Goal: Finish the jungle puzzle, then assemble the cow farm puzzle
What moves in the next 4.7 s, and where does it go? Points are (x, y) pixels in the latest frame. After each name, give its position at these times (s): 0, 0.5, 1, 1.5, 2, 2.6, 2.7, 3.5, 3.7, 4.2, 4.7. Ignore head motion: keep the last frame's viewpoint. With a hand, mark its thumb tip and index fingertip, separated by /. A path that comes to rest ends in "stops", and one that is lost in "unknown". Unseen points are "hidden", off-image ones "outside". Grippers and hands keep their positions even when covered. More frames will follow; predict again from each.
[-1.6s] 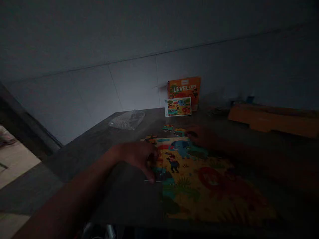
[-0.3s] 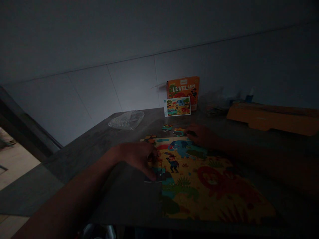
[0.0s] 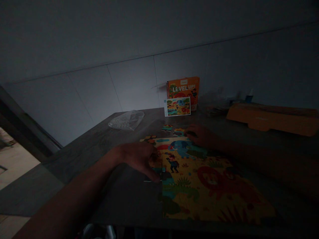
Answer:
blue, yellow and grey puzzle piece: (156, 171) (156, 171) (156, 171) (156, 170) (157, 170) (137, 161) (137, 160) (138, 162) (143, 169) (151, 175) (151, 176)
left hand: (159, 184)/(153, 167) (158, 185)/(154, 167) (159, 184)/(158, 166) (159, 184)/(157, 165) (159, 184)/(159, 162) (138, 166)/(140, 152) (139, 165)/(141, 151) (139, 166)/(141, 153) (142, 176)/(143, 160) (152, 183)/(148, 167) (144, 193)/(147, 172)

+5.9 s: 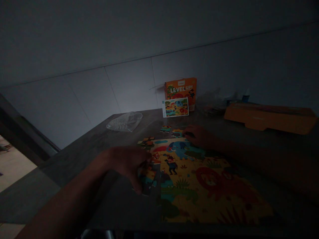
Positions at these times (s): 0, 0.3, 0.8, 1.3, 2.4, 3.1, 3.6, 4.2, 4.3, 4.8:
blue, yellow and grey puzzle piece: (149, 179) (149, 180) (152, 178) (155, 166) (174, 152) stops
orange puzzle piece: (147, 141) (147, 141) (147, 141) (147, 141) (149, 144) (147, 149) (153, 172) (154, 176) stops
left hand: (139, 197)/(143, 172) (139, 197)/(146, 172) (141, 197)/(146, 171) (151, 174)/(154, 158) (146, 147)/(149, 144) (147, 152)/(151, 150) (152, 171)/(155, 164) (147, 188)/(154, 167) (146, 189)/(154, 167) (146, 190)/(157, 168)

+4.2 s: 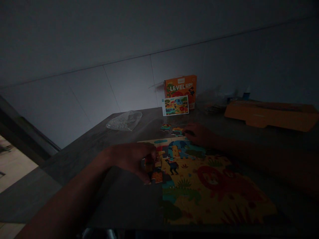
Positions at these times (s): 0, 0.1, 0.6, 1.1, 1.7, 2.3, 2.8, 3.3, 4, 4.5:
orange puzzle piece: (154, 175) (154, 176) (153, 176) (154, 180) (154, 173) (141, 157) (142, 157) (142, 157) (142, 159) hidden
left hand: (147, 186)/(154, 165) (146, 188)/(155, 165) (147, 188)/(158, 166) (146, 193)/(155, 168) (146, 185)/(153, 165) (138, 158)/(141, 148) (138, 158)/(143, 149) (139, 159)/(140, 152) (153, 152)/(152, 152) (170, 159)/(172, 147)
right hand: (186, 134)/(183, 136) (186, 134)/(183, 135) (186, 134)/(183, 135) (187, 134)/(183, 135) (188, 132)/(185, 132) (188, 134)/(185, 134) (189, 134)/(185, 134) (189, 134)/(185, 134) (186, 134)/(182, 131) (191, 128)/(186, 129)

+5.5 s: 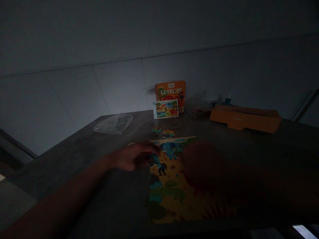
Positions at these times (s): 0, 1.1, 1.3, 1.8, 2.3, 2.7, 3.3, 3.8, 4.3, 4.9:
green and teal corner puzzle piece: hidden (162, 180) (158, 179) (145, 179) (139, 187) (139, 186) (138, 202) stops
left hand: (150, 163)/(161, 156) (156, 159)/(159, 152) (158, 199)/(167, 168) (139, 199)/(156, 172) (133, 209)/(140, 179) (134, 206)/(145, 178) (139, 211)/(142, 182) (143, 207)/(139, 187) (146, 213)/(136, 192) (146, 213)/(134, 191)
right hand: (184, 160)/(188, 164) (174, 151)/(164, 152) (171, 150)/(168, 151) (169, 155)/(169, 155) (165, 219)/(156, 192) (168, 224)/(154, 197) (170, 224)/(161, 191) (170, 221)/(150, 193) stops

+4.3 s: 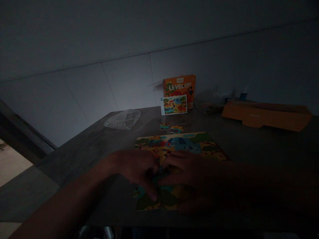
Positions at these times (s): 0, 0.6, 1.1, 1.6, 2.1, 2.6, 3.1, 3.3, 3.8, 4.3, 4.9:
blue, yellow and grey puzzle piece: (156, 142) (156, 142) (156, 142) (153, 142) (145, 151) (149, 160) (152, 166) (149, 164) (128, 164) (128, 184) (135, 165)
left hand: (156, 204)/(145, 184) (156, 204)/(144, 183) (155, 146)/(151, 140) (152, 146)/(154, 140) (148, 156)/(145, 145) (151, 160)/(151, 152) (156, 167)/(155, 159) (153, 161)/(152, 156) (131, 162)/(132, 156) (133, 184)/(133, 170) (141, 162)/(138, 156)
right hand: (181, 215)/(159, 187) (181, 215)/(159, 187) (180, 210)/(161, 187) (181, 214)/(161, 187) (179, 207)/(162, 186) (173, 162)/(177, 166) (174, 161)/(174, 163) (174, 161)/(176, 164) (174, 161)/(173, 162) stops

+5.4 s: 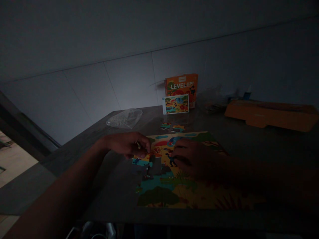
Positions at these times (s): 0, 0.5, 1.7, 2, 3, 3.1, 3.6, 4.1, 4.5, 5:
blue, yellow and grey puzzle piece: (142, 163) (135, 144) (148, 160) (149, 162) (145, 164) (144, 163) (146, 162) (137, 163) (138, 163) (152, 163)
left hand: (146, 159)/(148, 156) (138, 140)/(139, 142) (149, 152)/(150, 153) (150, 153)/(151, 155) (147, 155)/(148, 156) (145, 155)/(146, 156) (145, 153)/(144, 149) (136, 173)/(141, 157) (134, 172)/(139, 156) (149, 173)/(151, 154)
right hand: (175, 160)/(173, 161) (176, 159)/(174, 161) (179, 152)/(184, 158) stops

